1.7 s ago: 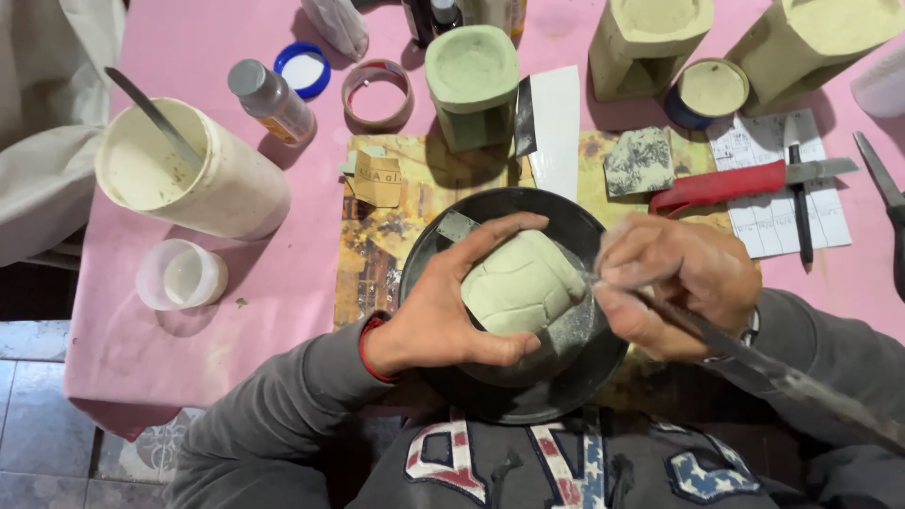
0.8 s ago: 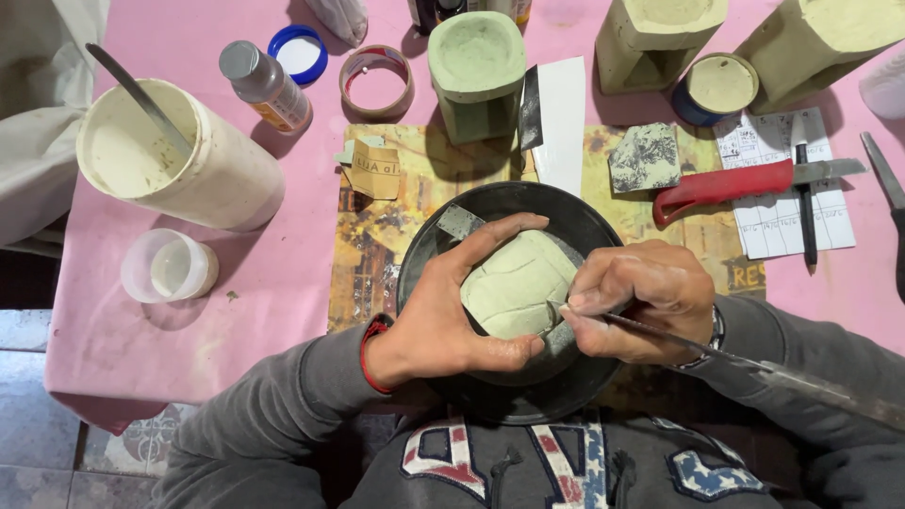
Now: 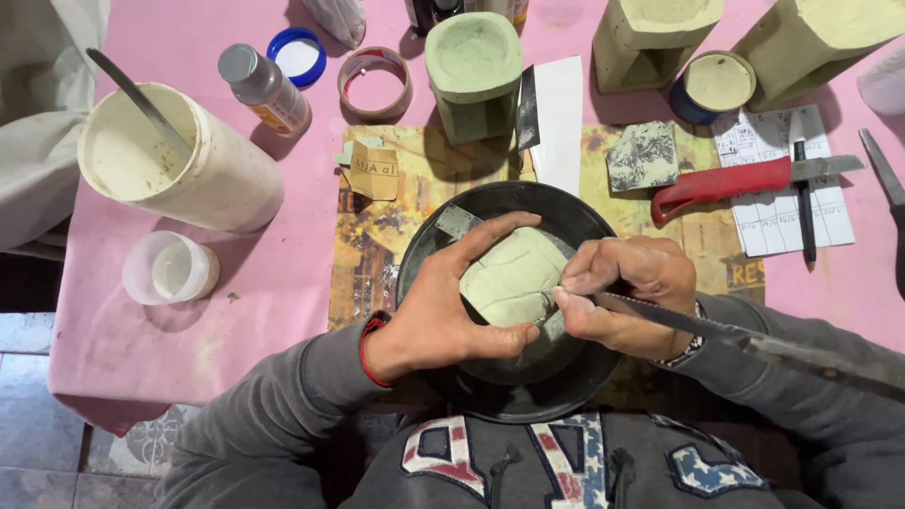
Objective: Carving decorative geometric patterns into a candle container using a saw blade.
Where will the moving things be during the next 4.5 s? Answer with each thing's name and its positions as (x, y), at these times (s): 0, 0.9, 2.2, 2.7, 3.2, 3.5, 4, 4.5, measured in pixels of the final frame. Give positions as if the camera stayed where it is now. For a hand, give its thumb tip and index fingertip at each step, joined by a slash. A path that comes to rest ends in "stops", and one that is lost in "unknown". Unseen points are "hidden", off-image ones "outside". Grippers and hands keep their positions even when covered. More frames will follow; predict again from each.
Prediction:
long serrated knife with wooden handle: (735, 336) (743, 329) (741, 358) (744, 349) (740, 364) (740, 369) (734, 358) (740, 356)
right hand: (561, 298)/(585, 292) (572, 313)/(592, 303) (562, 300)/(588, 291) (571, 317)/(596, 301) (563, 308)/(591, 291) (565, 304)/(593, 283) (559, 310)/(585, 293) (568, 309)/(591, 295)

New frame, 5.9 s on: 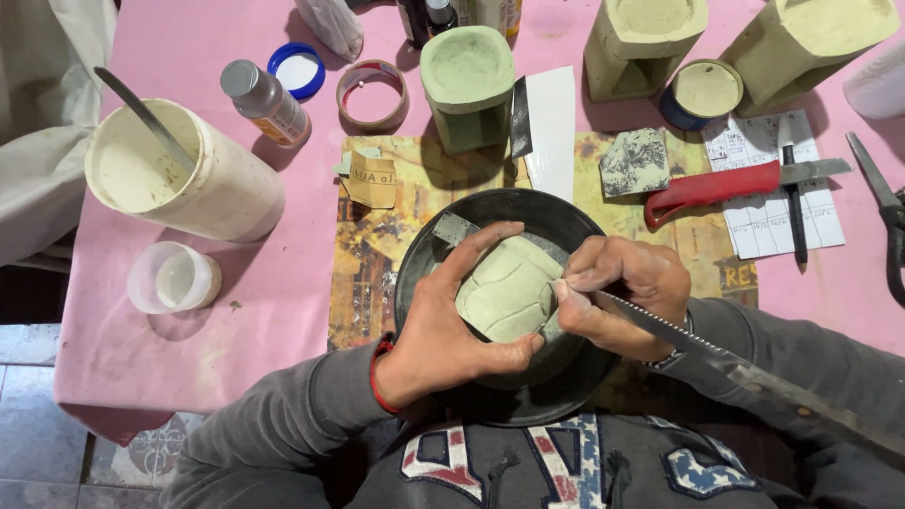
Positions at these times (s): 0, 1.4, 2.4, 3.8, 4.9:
pale green carved round candle container: (511, 290) (509, 290) (510, 290) (506, 282) (506, 269)
long serrated knife with wooden handle: (735, 369) (734, 372) (726, 377) (729, 344) (709, 414)
left hand: (535, 343)/(519, 230) (535, 342)/(519, 230) (536, 344)/(518, 231) (527, 331)/(519, 232) (512, 318)/(505, 211)
right hand: (560, 304)/(585, 285) (564, 293)/(593, 286) (561, 299)/(585, 290) (553, 316)/(582, 306) (553, 386)/(563, 363)

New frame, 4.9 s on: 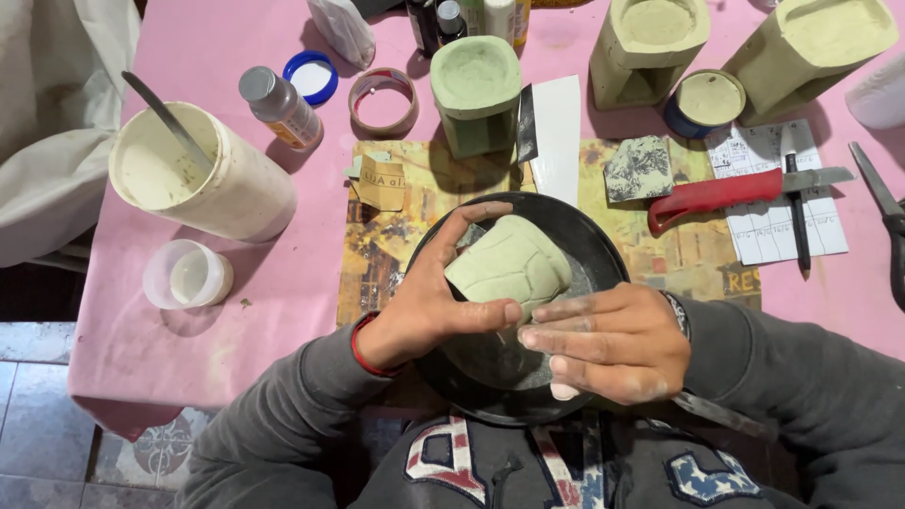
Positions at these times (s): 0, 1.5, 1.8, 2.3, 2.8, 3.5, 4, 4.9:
pale green carved round candle container: (509, 267) (498, 246) (510, 285) (513, 293) (514, 297) stops
long serrated knife with wooden handle: (707, 409) (661, 338) (697, 339) (711, 347) (707, 364) (708, 369) stops
left hand: (514, 315)/(509, 211) (479, 250)/(507, 206) (490, 251)/(535, 248) (492, 248)/(542, 262) (501, 256)/(542, 267) (505, 264)/(538, 273) stops
right hand: (554, 382)/(563, 358) (581, 314)/(597, 211) (579, 313)/(572, 277) (559, 324)/(589, 309) (553, 334)/(582, 319) stops

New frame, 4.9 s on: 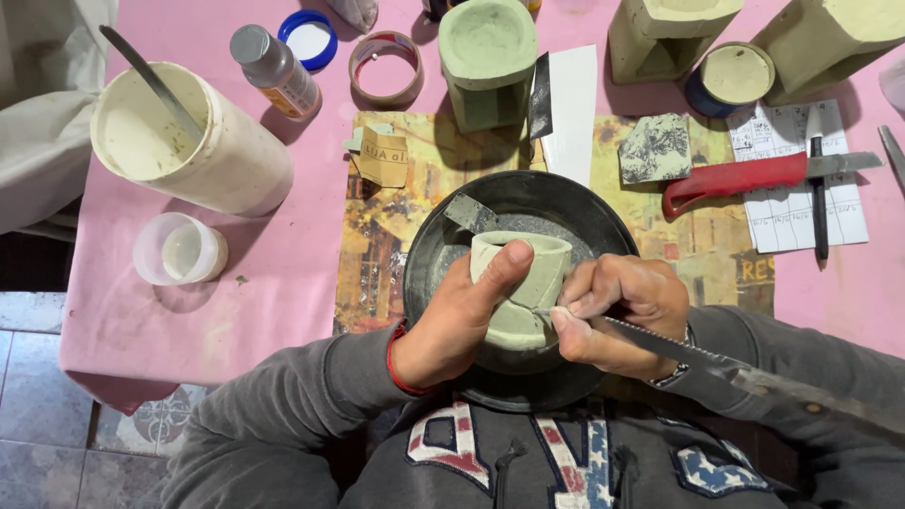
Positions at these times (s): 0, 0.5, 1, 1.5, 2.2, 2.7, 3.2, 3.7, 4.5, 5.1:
pale green carved round candle container: (522, 290) (522, 293) (523, 292) (523, 293) (523, 294) (522, 291) (520, 290) (520, 289) (523, 254) (523, 282)
long serrated knife with wooden handle: (733, 372) (724, 382) (725, 388) (728, 383) (722, 393) (720, 392) (716, 379) (720, 378) (752, 389) (736, 352)
left hand: (515, 246)/(548, 258) (515, 249)/(551, 262) (517, 248)/(553, 261) (513, 246)/(553, 260) (510, 243)/(555, 270) (508, 243)/(554, 269) (507, 244)/(550, 269) (511, 248)/(553, 257) (549, 329)/(511, 186) (501, 226)/(543, 248)
right hand: (559, 321)/(594, 315) (551, 328)/(592, 320) (549, 330)/(592, 316) (562, 323)/(600, 314) (547, 327)/(586, 315) (548, 320)/(587, 311) (547, 318)/(584, 311) (558, 308)/(592, 299) (600, 308)/(637, 297) (561, 321)/(589, 306)

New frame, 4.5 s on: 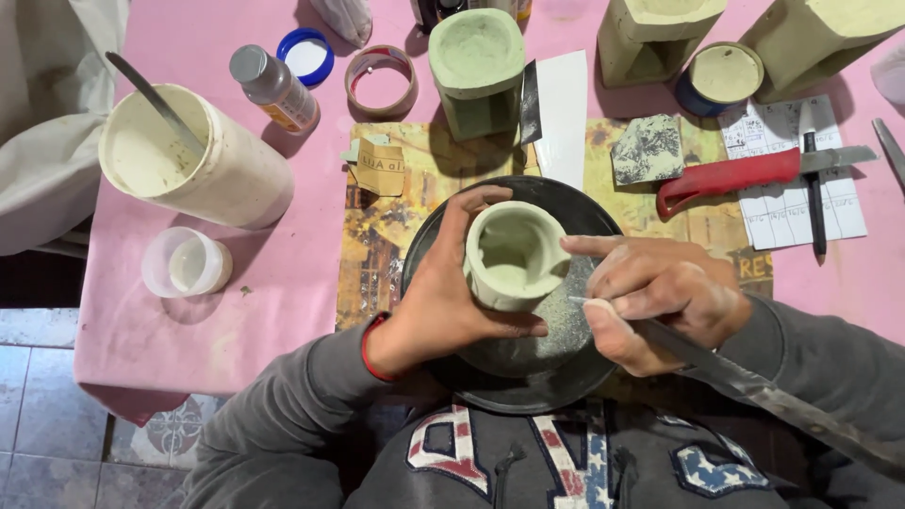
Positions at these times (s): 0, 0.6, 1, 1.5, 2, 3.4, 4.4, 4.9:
pale green carved round candle container: (516, 256) (518, 283) (516, 282) (519, 289) (521, 297) (522, 302) (523, 303) (518, 288)
long serrated knife with wooden handle: (742, 385) (728, 348) (714, 380) (730, 355) (726, 365) (753, 342) (752, 338) (746, 322)
left hand: (545, 329)/(503, 190) (494, 229)/(538, 250) (489, 224)/(535, 252) (479, 224)/(551, 257) (506, 251)/(556, 275) (509, 256)/(555, 276) (513, 258)/(557, 274) (492, 228)/(556, 267)
right hand: (592, 308)/(626, 296) (555, 322)/(583, 305) (547, 320)/(582, 314) (560, 314)/(589, 308) (553, 331)/(585, 312) (580, 284)/(614, 279) (574, 284)/(610, 282) (578, 291)/(607, 278)

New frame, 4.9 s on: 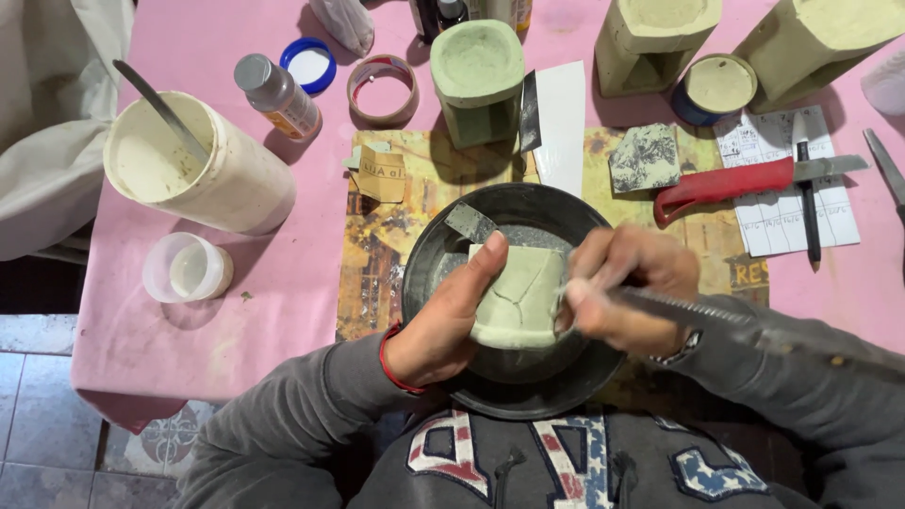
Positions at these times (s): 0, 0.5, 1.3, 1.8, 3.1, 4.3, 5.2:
long serrated knife with wooden handle: (742, 328) (724, 348) (748, 336) (729, 344) (722, 355) (721, 367) (772, 301)
left hand: (493, 236)/(556, 275) (505, 248)/(544, 273) (510, 262)/(555, 274) (502, 243)/(550, 278) (508, 253)/(541, 283) (509, 259)/(548, 288) (516, 258)/(556, 277)
right hand: (578, 298)/(606, 285) (552, 324)/(580, 308) (577, 283)/(612, 274) (555, 309)/(586, 305) (551, 317)/(586, 312) (551, 337)/(586, 316) (612, 263)/(642, 253)

